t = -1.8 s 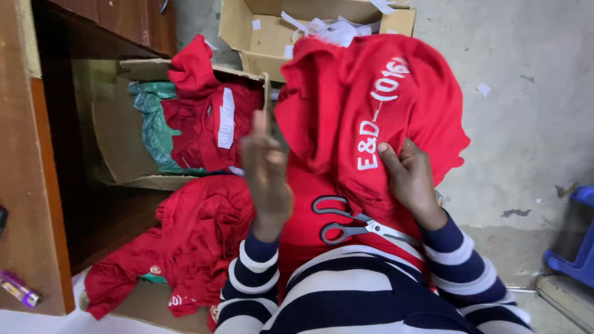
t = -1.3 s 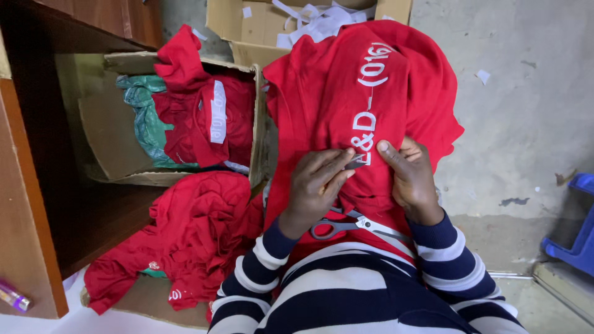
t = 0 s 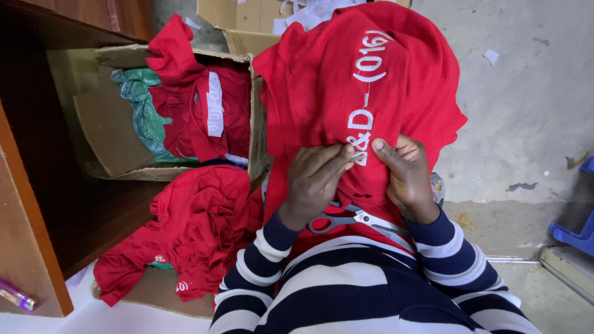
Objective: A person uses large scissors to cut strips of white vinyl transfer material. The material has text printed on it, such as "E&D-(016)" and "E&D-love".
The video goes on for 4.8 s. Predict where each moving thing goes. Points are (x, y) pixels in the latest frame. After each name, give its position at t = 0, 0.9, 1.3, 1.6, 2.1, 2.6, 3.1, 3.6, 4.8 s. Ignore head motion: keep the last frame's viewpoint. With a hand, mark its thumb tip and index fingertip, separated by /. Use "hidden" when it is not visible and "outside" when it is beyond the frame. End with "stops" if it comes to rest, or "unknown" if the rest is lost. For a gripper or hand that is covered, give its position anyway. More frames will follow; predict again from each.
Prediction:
left hand: (350, 167)/(354, 155) (348, 168)/(351, 155) (357, 170)/(359, 151) (355, 171)/(359, 151) (353, 169)/(360, 154) (351, 167)/(358, 150) (354, 166)/(358, 153) (347, 162)/(355, 154) (348, 161)/(352, 142)
right hand: (375, 144)/(371, 146) (374, 156)/(375, 155) (379, 158)/(380, 157) (380, 159)/(380, 156) (377, 159)/(379, 157) (379, 161)/(381, 161) (376, 163)/(377, 165) (372, 164)/(377, 170) (377, 170)/(372, 148)

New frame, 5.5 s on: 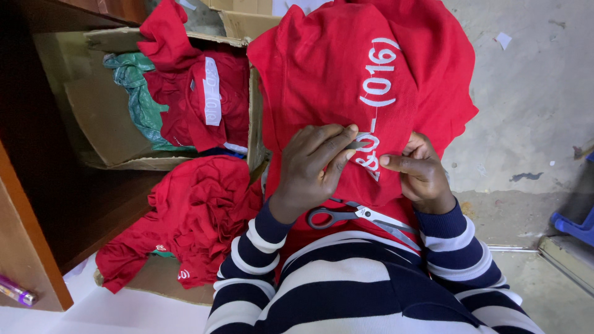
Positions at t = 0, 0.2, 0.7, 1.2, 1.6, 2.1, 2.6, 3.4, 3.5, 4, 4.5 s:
small thread snips: (355, 143) (355, 143) (356, 146) (355, 146) (356, 143) (357, 133) (359, 142) (367, 148) (374, 154) (359, 138) (360, 140)
left hand: (352, 156)/(359, 137) (353, 156)/(359, 137) (351, 157)/(360, 139) (350, 151)/(357, 143) (347, 150)/(356, 143) (355, 150)/(358, 130) (351, 151)/(360, 143) (363, 162)/(366, 144) (370, 168)/(374, 150) (357, 153)/(359, 133) (356, 152)/(360, 136)
right hand: (382, 165)/(376, 142) (382, 166)/(375, 142) (381, 169)/(375, 146) (376, 166)/(371, 151) (374, 166)/(367, 148) (369, 169)/(365, 147) (366, 178)/(361, 161) (377, 181)/(368, 161) (402, 164)/(381, 145) (383, 147)/(380, 139) (385, 148)/(382, 145)

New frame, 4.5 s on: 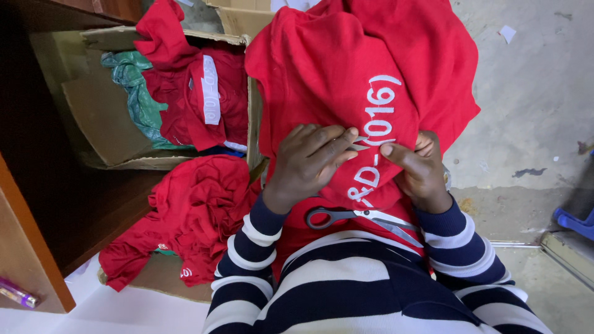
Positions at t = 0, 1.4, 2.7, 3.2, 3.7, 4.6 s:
right hand: (383, 151)/(380, 148) (376, 166)/(374, 149) (372, 164)/(372, 152) (371, 166)/(371, 151) (373, 172)/(372, 149) (374, 174)/(372, 152)

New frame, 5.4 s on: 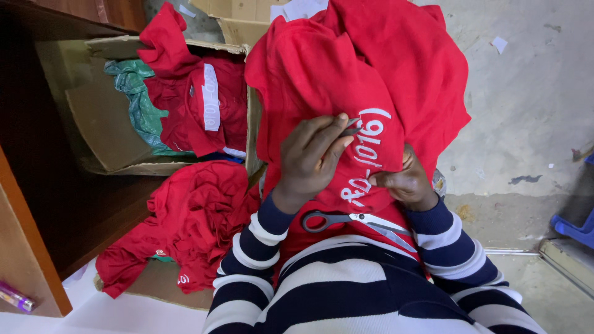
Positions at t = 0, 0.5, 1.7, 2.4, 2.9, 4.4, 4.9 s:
red shirt with white E&D-(016) lettering: (356, 100) (357, 101) (357, 101) (336, 109) (389, 106) (369, 103) (359, 108)
small thread snips: (350, 128) (350, 130) (349, 124) (191, 133) (278, 129) hidden hidden
white backing sheet with lettering: hidden hidden hidden hidden hidden (374, 146) (371, 131)
left hand: (350, 142)/(348, 123) (351, 145)/(350, 126) (350, 136)/(350, 125) (221, 128)/(210, 113) (320, 123)/(321, 104) (326, 172)/(328, 165) (331, 184)/(300, 133)
right hand: (368, 186)/(364, 156) (372, 188)/(367, 152) (371, 190)/(364, 160) (379, 139)/(407, 113) (371, 196)/(388, 136) (382, 172)/(424, 149) (378, 150)/(378, 134)

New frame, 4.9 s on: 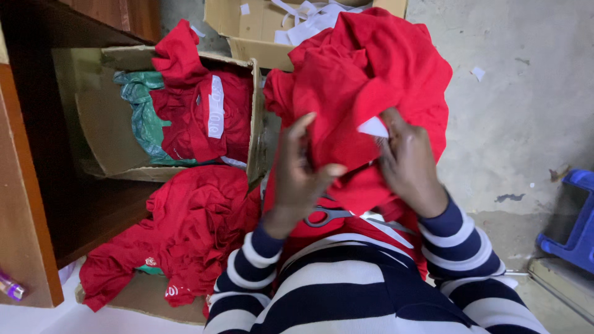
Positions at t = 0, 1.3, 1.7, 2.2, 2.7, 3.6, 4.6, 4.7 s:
red shirt with white E&D-(016) lettering: (364, 104) (350, 99) (354, 97) (363, 101) (377, 100) (362, 93) stops
small thread snips: hidden hidden (331, 172) (323, 156) (268, 155) (324, 174) (332, 178) (334, 178)
white backing sheet with lettering: (373, 127) (416, 103) (414, 97) (386, 100) (348, 121) (371, 138) (380, 145) (376, 149)
left hand: (340, 168)/(311, 124) (344, 185)/(342, 180) (369, 171)/(364, 172) (353, 164)/(354, 167) (296, 160)/(299, 166) (342, 185)/(345, 193) (364, 171)/(348, 188) (365, 177)/(347, 190)
right hand: (379, 144)/(379, 130) (465, 74)/(431, 46) (391, 157)/(393, 153) (358, 155)/(362, 154) (355, 157)/(354, 152) (377, 188)/(390, 147) (366, 156)/(371, 161) (367, 164)/(370, 174)

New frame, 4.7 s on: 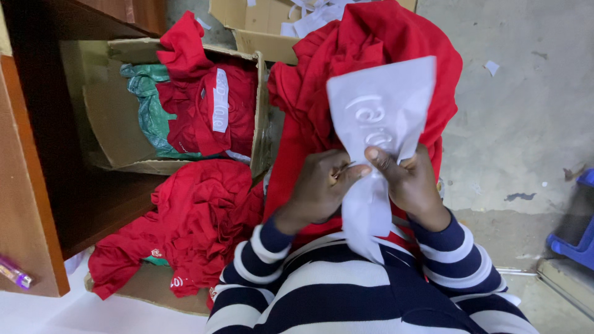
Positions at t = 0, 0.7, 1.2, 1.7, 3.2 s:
red shirt with white E&D-(016) lettering: (366, 80) (370, 86) (373, 79) (371, 79) (373, 93)
small thread snips: (336, 173) (249, 131) (293, 153) (335, 174) (221, 153)
white backing sheet with lettering: (380, 144) (375, 174) (377, 178) (383, 184) (393, 172)
left hand: (367, 173)/(349, 186) (286, 147)/(280, 152) (377, 215)/(374, 212) (362, 179)/(358, 184) (268, 163)/(270, 148)
right hand: (370, 158)/(374, 169) (384, 188)/(382, 185) (354, 171)/(367, 147) (392, 156)/(396, 153) (376, 159)/(387, 147)

